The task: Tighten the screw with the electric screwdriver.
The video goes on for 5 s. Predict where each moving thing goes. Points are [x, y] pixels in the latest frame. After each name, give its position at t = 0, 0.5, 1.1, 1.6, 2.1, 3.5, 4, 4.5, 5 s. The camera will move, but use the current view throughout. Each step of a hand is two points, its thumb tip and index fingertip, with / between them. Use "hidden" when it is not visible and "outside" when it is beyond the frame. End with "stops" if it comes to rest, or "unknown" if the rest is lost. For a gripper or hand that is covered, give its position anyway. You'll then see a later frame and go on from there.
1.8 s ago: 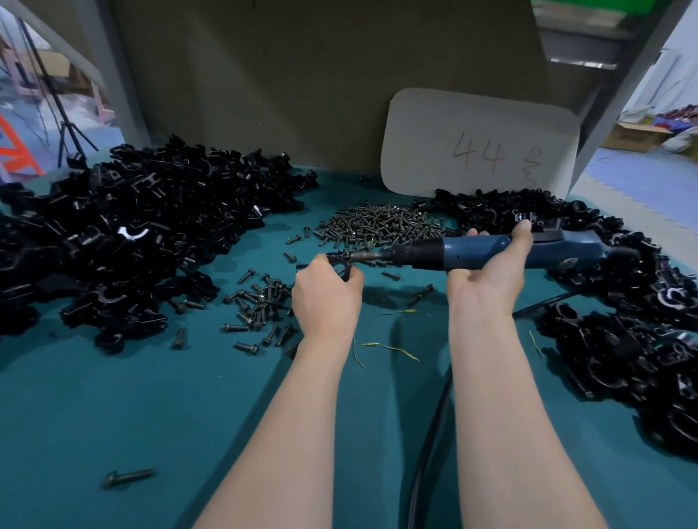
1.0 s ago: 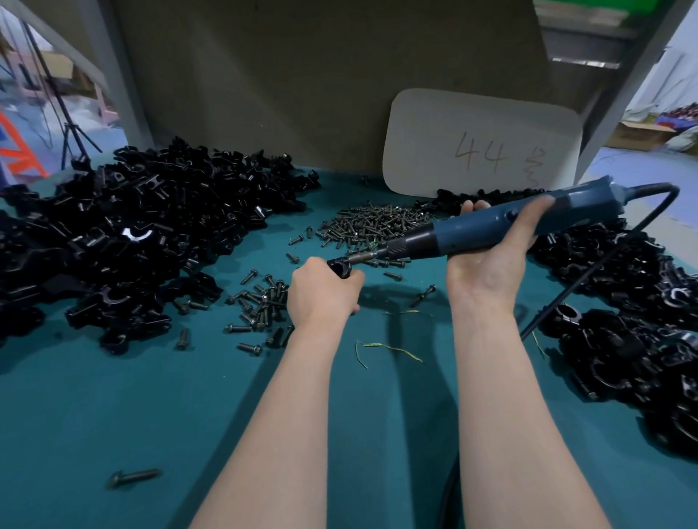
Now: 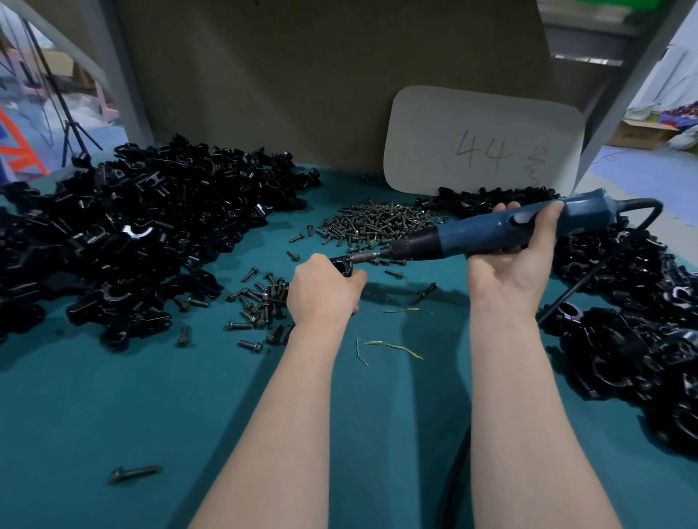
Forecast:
blue electric screwdriver: [493, 231] [493, 229] [495, 242] [488, 241] [485, 241] [483, 234] [482, 230] [481, 241] [480, 243]
left hand: [351, 268]/[346, 283] [350, 269]/[346, 283] [349, 262]/[337, 272] [346, 262]/[334, 270] [345, 263]/[334, 272] [344, 266]/[336, 278] stops
right hand: [543, 201]/[529, 202] [526, 199]/[512, 201] [516, 212]/[514, 224] [528, 206]/[521, 226] [517, 211]/[510, 222] [537, 200]/[521, 205] [504, 201]/[497, 201] [501, 210]/[500, 225] [503, 212]/[501, 223]

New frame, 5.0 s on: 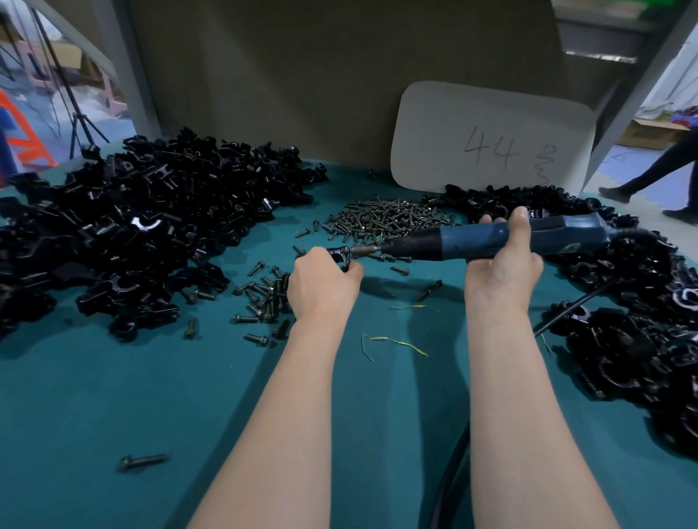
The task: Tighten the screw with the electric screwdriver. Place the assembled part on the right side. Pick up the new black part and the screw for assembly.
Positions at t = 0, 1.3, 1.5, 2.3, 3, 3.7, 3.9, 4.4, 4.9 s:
blue electric screwdriver: [491, 240] [451, 255] [451, 255] [451, 255] [451, 255] [451, 255] [451, 255] [429, 263] [480, 218]
black ring clamp part: [339, 257] [342, 240] [299, 225] [348, 229] [356, 239] [353, 235] [351, 233] [297, 229] [318, 233]
small metal screw: hidden hidden [348, 246] [403, 233] [367, 228] hidden hidden hidden hidden
left hand: [349, 261]/[342, 273] [358, 231]/[345, 243] [314, 210]/[316, 218] [369, 226]/[367, 228] [371, 235]/[361, 235] [369, 226]/[357, 233] [365, 226]/[354, 222] [315, 218]/[303, 224] [337, 227]/[334, 230]
right hand: [512, 209]/[510, 221] [379, 220]/[380, 227] [353, 238]/[351, 244] [407, 240]/[403, 235] [373, 225]/[371, 227] [367, 212]/[369, 220] [361, 211]/[367, 227] [400, 245]/[413, 254] [469, 211]/[476, 216]

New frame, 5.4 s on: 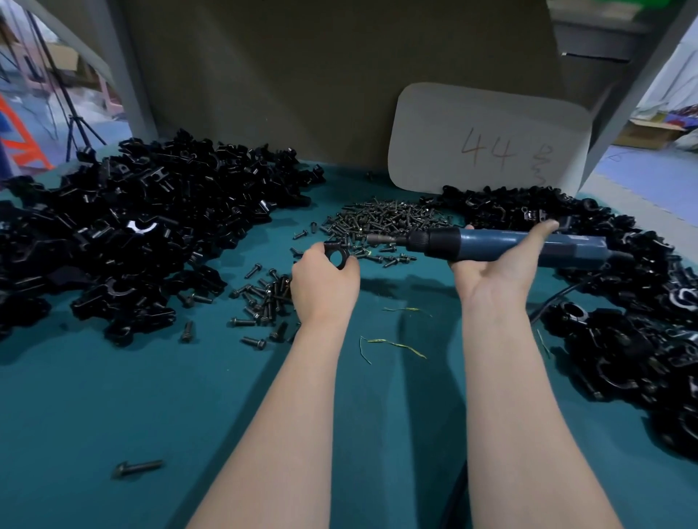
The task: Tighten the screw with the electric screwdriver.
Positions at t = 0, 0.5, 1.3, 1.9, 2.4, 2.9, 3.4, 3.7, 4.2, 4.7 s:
blue electric screwdriver: [496, 245] [487, 248] [485, 237] [481, 242] [482, 242] [489, 240] [489, 240] [488, 239] [487, 237] [485, 223]
right hand: [548, 209]/[500, 222] [540, 223]/[493, 225] [530, 209]/[498, 218] [530, 207]/[493, 214] [535, 212]/[484, 219] [545, 209]/[506, 215] [527, 206]/[504, 217] [527, 207]/[503, 216] [532, 204]/[507, 212] [524, 195]/[508, 197]

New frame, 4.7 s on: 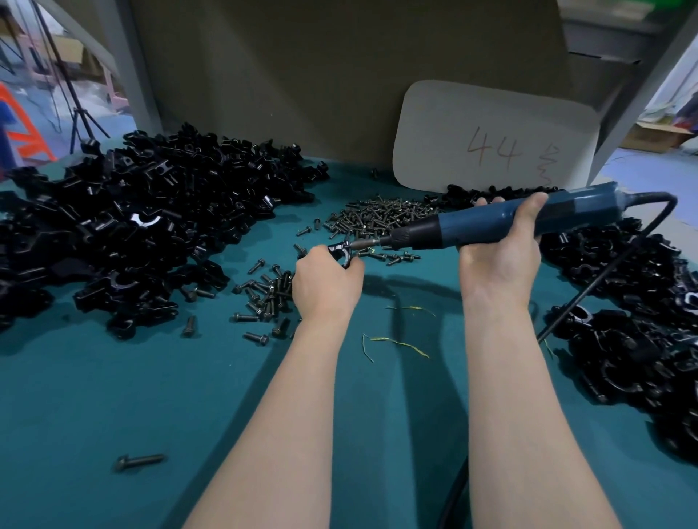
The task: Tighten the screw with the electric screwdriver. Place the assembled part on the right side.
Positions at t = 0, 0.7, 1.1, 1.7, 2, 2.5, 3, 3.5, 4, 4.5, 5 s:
blue electric screwdriver: [493, 221] [514, 205] [517, 203] [514, 209] [504, 213] [502, 211] [502, 213] [496, 213] [498, 216] [497, 218] [502, 222]
black ring clamp part: [339, 254] [347, 269] [349, 268] [330, 247] stops
left hand: [353, 254]/[347, 263] [359, 271]/[345, 294] [360, 271]/[344, 291] [345, 249]/[339, 254] [348, 248]/[342, 254] [348, 245]/[343, 254] [349, 247]/[344, 257] [345, 247]/[339, 253] [349, 249]/[340, 253] [352, 249]/[342, 254] [347, 246]/[339, 249]
right hand: [531, 194]/[515, 196] [560, 171]/[522, 171] [612, 185]/[550, 159] [579, 184]/[541, 174] [553, 177]/[537, 182] [538, 173]/[521, 184] [543, 175]/[516, 187] [533, 179]/[511, 193] [534, 185]/[515, 200] [533, 186]/[511, 200] [548, 187]/[521, 199]

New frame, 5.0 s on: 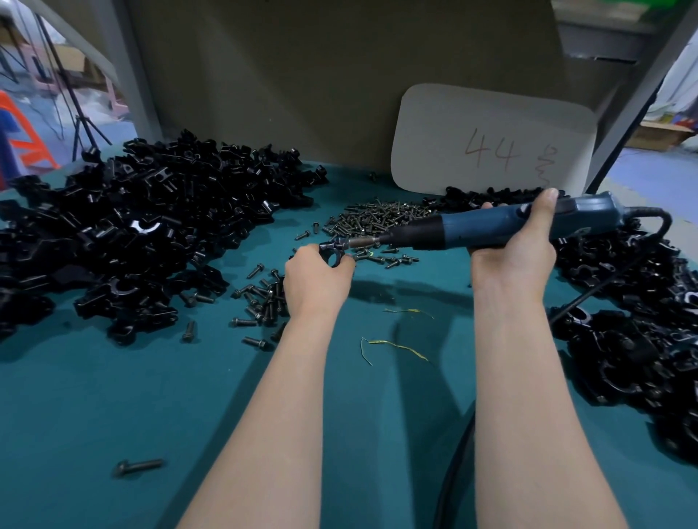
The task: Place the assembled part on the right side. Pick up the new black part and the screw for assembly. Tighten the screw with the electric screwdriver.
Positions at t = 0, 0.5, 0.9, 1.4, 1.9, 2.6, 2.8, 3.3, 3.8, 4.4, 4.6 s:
blue electric screwdriver: [495, 225] [445, 283] [436, 274] [436, 274] [436, 274] [436, 274] [436, 274] [436, 274] [436, 274] [466, 259] [483, 255]
black ring clamp part: [330, 253] [334, 251] [347, 252] [288, 209] [319, 236] [354, 254] [354, 254] [346, 253] [345, 251] [335, 251] [334, 253]
left hand: [345, 250]/[337, 253] [349, 242]/[342, 251] [360, 250]/[343, 251] [304, 195]/[300, 205] [339, 227]/[335, 237] [373, 248]/[366, 261] [373, 248]/[364, 261] [360, 248]/[347, 260] [361, 243]/[353, 252] [350, 245]/[349, 249] [347, 247]/[343, 256]
right hand: [542, 190]/[516, 202] [435, 261]/[495, 243] [358, 226]/[364, 233] [325, 269]/[326, 270] [363, 259]/[354, 256] [374, 232]/[377, 230] [368, 239]/[368, 238] [356, 238]/[360, 236] [384, 219]/[400, 228] [463, 240]/[474, 242] [499, 214]/[495, 229]

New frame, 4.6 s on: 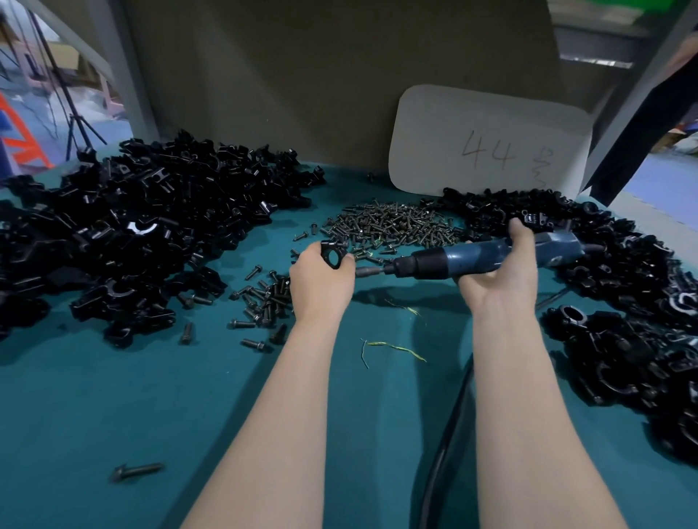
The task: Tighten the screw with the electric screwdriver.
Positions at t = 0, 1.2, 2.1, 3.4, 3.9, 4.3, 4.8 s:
blue electric screwdriver: [483, 257] [495, 243] [496, 242] [484, 215] [488, 216] [497, 217] [493, 226]
black ring clamp part: [333, 254] [341, 257] [340, 256] [331, 260] [337, 266] [338, 268] [336, 263]
left hand: [346, 248]/[342, 257] [351, 255]/[334, 264] [349, 255]/[333, 263] [342, 262]/[334, 277] [348, 266]/[337, 287] [349, 270]/[340, 291] [347, 263]/[337, 277]
right hand: [498, 216]/[494, 231] [521, 214]/[507, 227] [550, 216]/[525, 222] [523, 193]/[502, 188] [559, 194]/[518, 183] [553, 180]/[525, 176] [529, 194]/[523, 194]

